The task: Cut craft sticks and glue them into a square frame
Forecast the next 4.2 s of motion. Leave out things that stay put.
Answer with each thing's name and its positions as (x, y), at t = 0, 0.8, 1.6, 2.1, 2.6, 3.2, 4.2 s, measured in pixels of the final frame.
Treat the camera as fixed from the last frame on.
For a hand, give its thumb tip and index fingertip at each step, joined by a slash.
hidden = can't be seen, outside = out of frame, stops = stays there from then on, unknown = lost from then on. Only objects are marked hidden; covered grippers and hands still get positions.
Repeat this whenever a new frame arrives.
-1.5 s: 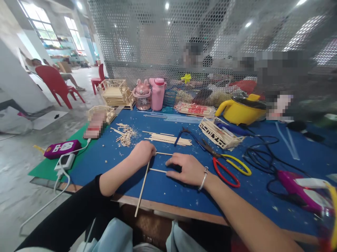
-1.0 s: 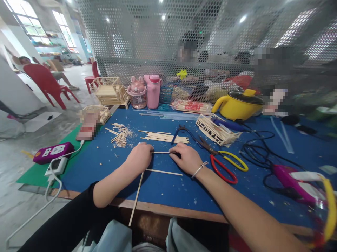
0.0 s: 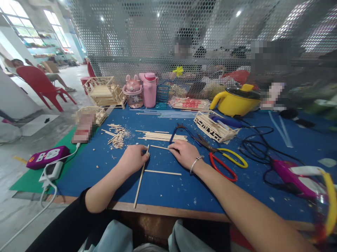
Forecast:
left hand: (149, 153)/(148, 151) (149, 154)/(149, 150) (141, 155)/(139, 161) (142, 157)/(135, 166) (144, 158)/(136, 167) (143, 161)/(140, 167) (141, 151)/(137, 162)
right hand: (170, 148)/(168, 150) (169, 147)/(166, 148) (173, 172)/(175, 175) (173, 169)/(175, 173) (172, 169)/(174, 172) (178, 172)/(181, 174) (182, 151)/(181, 152)

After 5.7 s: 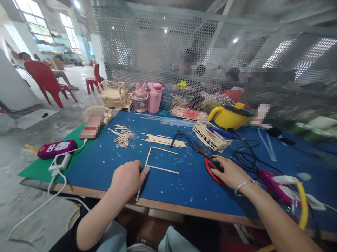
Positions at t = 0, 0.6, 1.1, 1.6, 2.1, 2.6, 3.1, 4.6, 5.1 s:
long wooden craft stick: (144, 172) (146, 170) (145, 172) (145, 172) (145, 172) (145, 169) (145, 167) (167, 153) (160, 156)
blue-handled cutting pliers: (182, 137) (182, 137) (181, 136) (199, 122) (203, 186) (198, 136) (197, 142) (174, 170) (172, 156)
left hand: (146, 167)/(139, 172) (145, 175)/(139, 179) (139, 174)/(133, 182) (164, 163)/(157, 142) (181, 194)/(189, 191) (148, 168)/(143, 171) (145, 167)/(141, 172) (158, 162)/(157, 174) (165, 156)/(165, 171)
right hand: (212, 167)/(212, 161) (214, 167)/(212, 158) (183, 134)/(187, 137) (207, 133)/(211, 133) (183, 218)/(176, 186) (186, 151)/(185, 134) (187, 157)/(183, 141) (184, 183)/(168, 169) (180, 169)/(173, 157)

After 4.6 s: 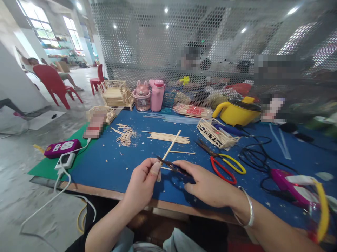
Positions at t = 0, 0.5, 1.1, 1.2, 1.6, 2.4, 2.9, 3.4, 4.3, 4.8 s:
long wooden craft stick: (167, 152) (161, 155) (157, 148) (161, 148) (143, 150) (146, 153) (148, 142) (151, 157) (149, 158) (148, 162)
short wooden craft stick: (182, 152) (182, 152) (182, 152) (182, 152) (182, 152) (165, 151) (166, 150) (168, 150) (166, 150) (173, 151)
cut wooden stick piece: hidden hidden (164, 156) (166, 156) (149, 148) (149, 158) (190, 162) (186, 168) stops
blue-handled cutting pliers: (176, 169) (174, 155) (179, 175) (180, 176) (207, 150) stops
left hand: (159, 162)/(158, 174) (166, 155)/(166, 170) (169, 150)/(167, 156) (167, 145)/(165, 154) (153, 143)/(153, 144) (154, 153)/(155, 156) (154, 145)/(153, 154) unknown
right hand: (186, 183)/(169, 168) (182, 168)/(175, 155) (192, 187)/(178, 183) (194, 189)/(179, 182) (204, 155)/(215, 148) (173, 150)/(173, 153) (184, 144)/(189, 154) (177, 151)/(175, 149) (178, 148)/(175, 147) (184, 155)/(181, 152)

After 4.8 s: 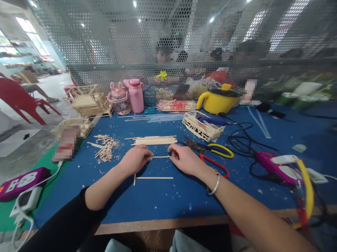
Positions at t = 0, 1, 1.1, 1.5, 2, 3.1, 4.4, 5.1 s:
long wooden craft stick: (135, 175) (137, 164) (137, 164) (137, 164) (137, 164) (135, 175) stops
short wooden craft stick: (160, 157) (153, 156) stops
short wooden craft stick: (155, 178) (161, 178) (162, 178) (161, 178) (156, 178) stops
left hand: (153, 157)/(155, 158) (157, 179)/(156, 180) (158, 178)/(157, 181) (159, 178)/(158, 182) (134, 151)/(134, 151) (141, 156)/(142, 160) (138, 167)/(138, 160) (137, 168)/(130, 173)
right hand: (173, 157)/(169, 155) (176, 159)/(174, 157) (175, 166)/(174, 163) (175, 171)/(173, 166) (170, 154)/(167, 153) (167, 156)/(166, 156) (162, 178)/(164, 181) (179, 174)/(181, 173)

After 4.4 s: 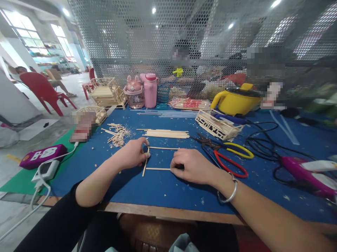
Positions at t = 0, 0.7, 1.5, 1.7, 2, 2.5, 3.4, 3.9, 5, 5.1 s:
long wooden craft stick: (146, 162) (146, 162) (146, 162) (146, 162) (145, 163) (144, 162) (139, 163) (137, 162) (143, 124) (143, 124)
blue-handled cutting pliers: (205, 146) (205, 146) (205, 146) (205, 146) (205, 146) (205, 146) (205, 146) (205, 146) (214, 148) (219, 146)
left hand: (149, 155)/(149, 148) (149, 155)/(140, 159) (147, 147)/(141, 155) (148, 146)/(145, 147) (151, 147)/(149, 142) (148, 153)/(147, 142) (150, 159)/(138, 165) (145, 161)/(133, 170) (142, 126)/(144, 134) (141, 126)/(143, 134)
right hand: (174, 168)/(174, 172) (191, 167)/(193, 166) (188, 159)/(187, 160) (187, 159)/(186, 161) (187, 160)/(186, 161) (187, 160)/(187, 160) (220, 155)/(223, 151) (228, 155)/(231, 146) (230, 157)/(226, 157) (235, 150)/(234, 151)

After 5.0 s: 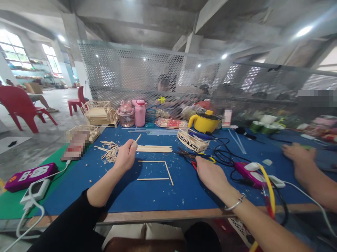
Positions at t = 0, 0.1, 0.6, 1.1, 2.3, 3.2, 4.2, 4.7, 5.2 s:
long wooden craft stick: (136, 141) (136, 141) hidden hidden hidden hidden (149, 142) (153, 147) (151, 150)
blue-handled cutting pliers: (189, 158) (192, 156) (226, 156) hidden hidden (195, 155) stops
red and yellow scissors: (200, 160) (200, 160) (201, 162) (198, 161) (177, 140) (171, 151) (171, 158) stops
left hand: (135, 143)/(137, 149) (134, 142)/(136, 149) (211, 182)/(200, 178) (207, 182)/(201, 175) (166, 159)/(168, 155) (155, 163)/(162, 157) (150, 142)/(152, 144) (154, 146)/(157, 149) (153, 149)/(153, 158)
right hand: (200, 164)/(198, 165) (202, 159)/(202, 159) (228, 150)/(226, 153) (259, 156)/(252, 158) (189, 151)/(181, 152) (171, 146)/(159, 142) (162, 160)/(158, 148) (159, 159)/(158, 150) (160, 160)/(160, 150)

